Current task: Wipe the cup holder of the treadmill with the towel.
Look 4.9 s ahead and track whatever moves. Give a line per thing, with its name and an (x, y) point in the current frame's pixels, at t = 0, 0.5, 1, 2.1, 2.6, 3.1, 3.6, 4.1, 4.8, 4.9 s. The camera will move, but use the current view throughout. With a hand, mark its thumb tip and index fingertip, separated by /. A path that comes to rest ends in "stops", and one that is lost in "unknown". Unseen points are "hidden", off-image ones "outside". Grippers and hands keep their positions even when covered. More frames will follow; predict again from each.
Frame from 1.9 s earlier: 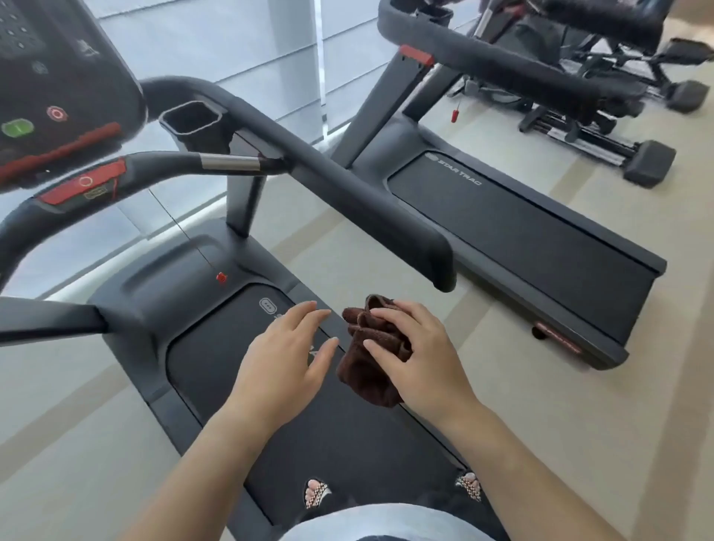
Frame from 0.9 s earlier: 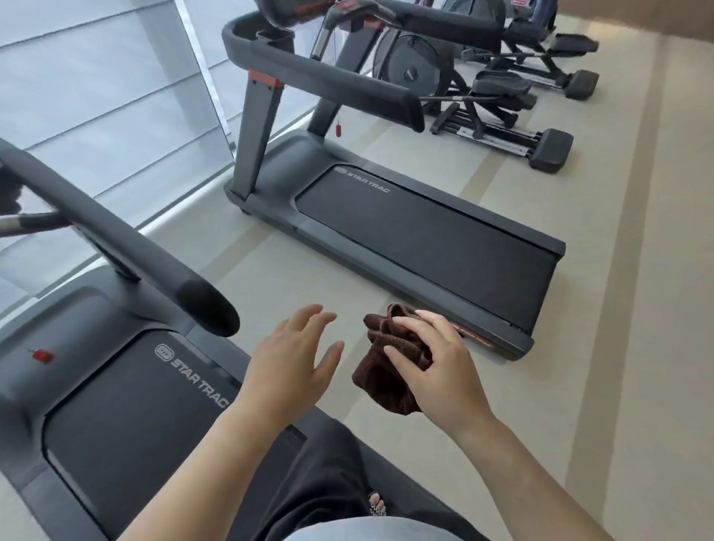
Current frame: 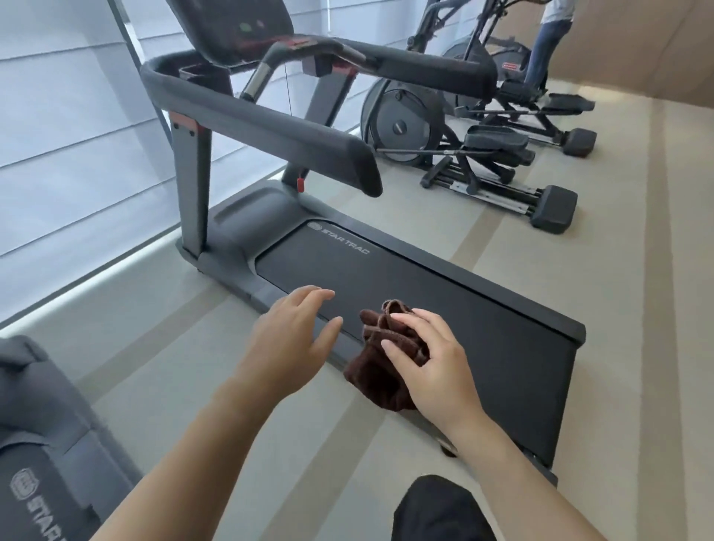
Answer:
dark brown towel: (385, 357) (436, 224) (428, 157) (290, 107) (305, 111) (304, 121) (283, 117) (229, 96) (214, 60) (222, 57)
left hand: (340, 316)/(334, 291) (394, 217)/(377, 205) (378, 163)/(358, 156) (297, 113)/(278, 118) (308, 150)/(292, 163) (301, 142)/(288, 154) (310, 137)/(308, 149) (258, 107)/(249, 126) (210, 96)/(201, 105) (208, 95)/(200, 105)
right hand: (385, 340)/(389, 316) (435, 213)/(430, 196) (426, 147)/(422, 132) (284, 101)/(272, 97) (314, 113)/(298, 113) (297, 118)/(281, 121) (270, 107)/(255, 110) (218, 87)/(204, 90) (202, 51)/(190, 53) (211, 49)/(199, 52)

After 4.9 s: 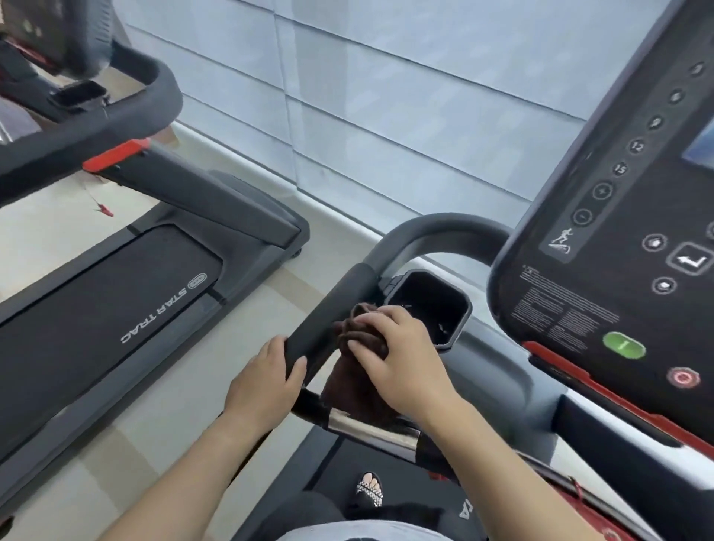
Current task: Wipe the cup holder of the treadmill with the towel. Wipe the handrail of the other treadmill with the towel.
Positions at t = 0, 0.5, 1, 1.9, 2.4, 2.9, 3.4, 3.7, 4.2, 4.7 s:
dark brown towel: (356, 363) (349, 400) (438, 450) (586, 518) outside outside outside outside outside outside
left hand: (299, 353)/(290, 343) (301, 359)/(289, 346) (322, 396)/(328, 347) (503, 474)/(502, 432) outside/(639, 519) outside/(651, 530) outside outside outside outside
right hand: (351, 340)/(353, 317) (341, 378)/(354, 361) (436, 436)/(452, 407) (598, 503)/(613, 482) outside outside outside outside outside outside

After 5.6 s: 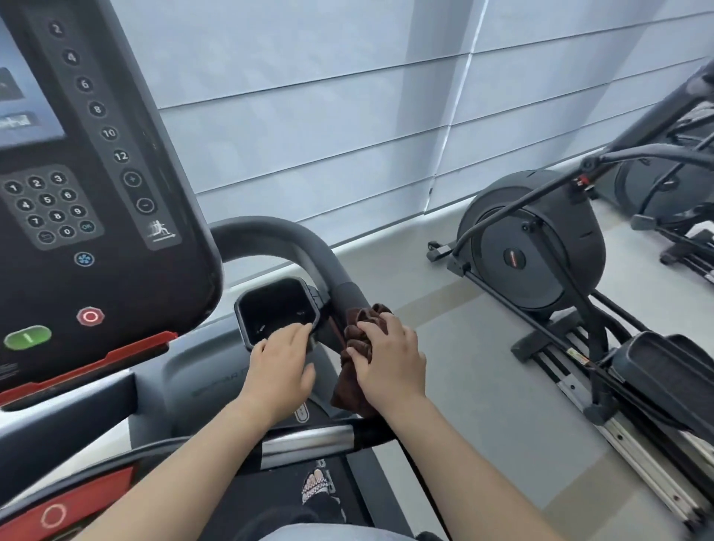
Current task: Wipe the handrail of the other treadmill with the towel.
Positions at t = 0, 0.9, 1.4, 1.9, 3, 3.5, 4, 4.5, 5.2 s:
dark brown towel: (357, 357) outside outside outside (284, 460) (260, 466) (316, 462) (258, 434) (285, 310)
left hand: (311, 360)/(309, 320) outside outside outside (190, 421)/(205, 424) (189, 426)/(197, 438) (184, 450)/(201, 430) (180, 412)/(193, 407) (217, 350)/(217, 330)
right hand: (351, 346)/(358, 323) outside outside outside (261, 511)/(257, 423) (251, 492)/(242, 431) (305, 478)/(305, 429) (236, 437)/(240, 378) (270, 315)/(272, 287)

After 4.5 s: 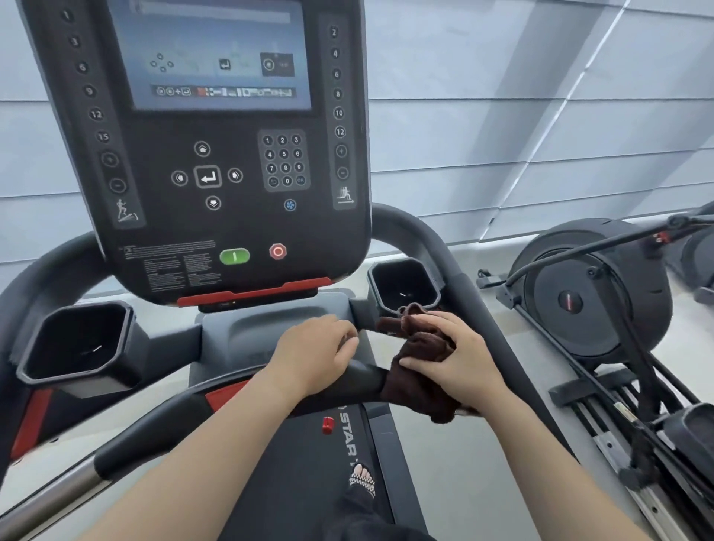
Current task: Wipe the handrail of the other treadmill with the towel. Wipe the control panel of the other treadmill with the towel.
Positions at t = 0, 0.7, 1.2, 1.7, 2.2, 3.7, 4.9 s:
dark brown towel: (418, 366) (418, 282) (386, 276) (392, 273) (376, 297) (411, 282) (122, 315)
left hand: (354, 335)/(355, 337) (357, 302)/(354, 287) (345, 293)/(343, 247) (345, 299)/(346, 246) (323, 287)/(322, 275) (327, 296)/(329, 283) (53, 374)/(51, 341)
right hand: (400, 364)/(407, 319) (406, 283)/(407, 262) (372, 279)/(369, 258) (377, 274)/(374, 258) (366, 312)/(361, 291) (403, 272)/(406, 257) (106, 317)/(98, 285)

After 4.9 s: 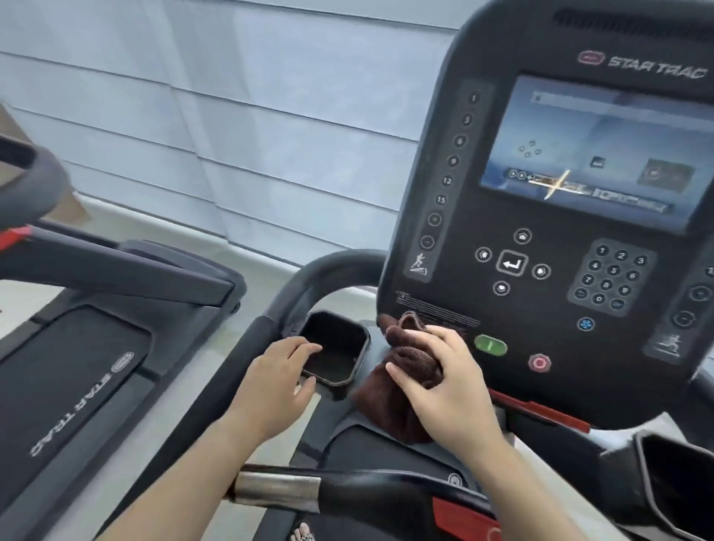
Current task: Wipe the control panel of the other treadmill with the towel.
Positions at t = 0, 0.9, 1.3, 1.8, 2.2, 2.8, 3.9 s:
dark brown towel: (399, 376) (324, 348) (306, 321) (294, 363) (325, 362) (316, 322) (330, 367)
left hand: (313, 377)/(320, 346) (273, 340)/(280, 310) (272, 338)/(279, 309) stops
right hand: (386, 369)/(392, 337) (315, 340)/(329, 320) (296, 307)/(308, 291) (279, 360)/(289, 336) (316, 359)/(328, 333) (308, 312)/(320, 288) (316, 370)/(322, 346)

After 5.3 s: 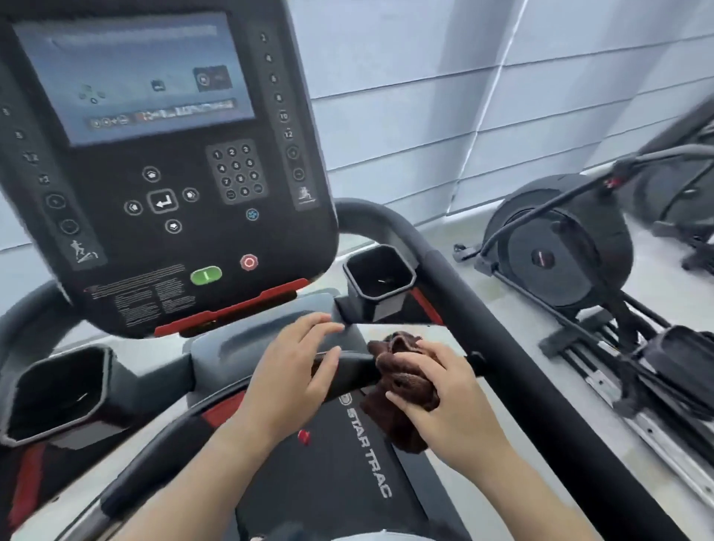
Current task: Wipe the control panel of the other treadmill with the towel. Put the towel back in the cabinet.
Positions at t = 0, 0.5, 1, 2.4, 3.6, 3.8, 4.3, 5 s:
dark brown towel: (400, 389) (564, 537) outside hidden hidden hidden hidden hidden
left hand: (338, 349)/(345, 327) (522, 463)/(535, 446) outside unknown
right hand: (387, 398)/(388, 361) (542, 523)/(576, 497) outside unknown

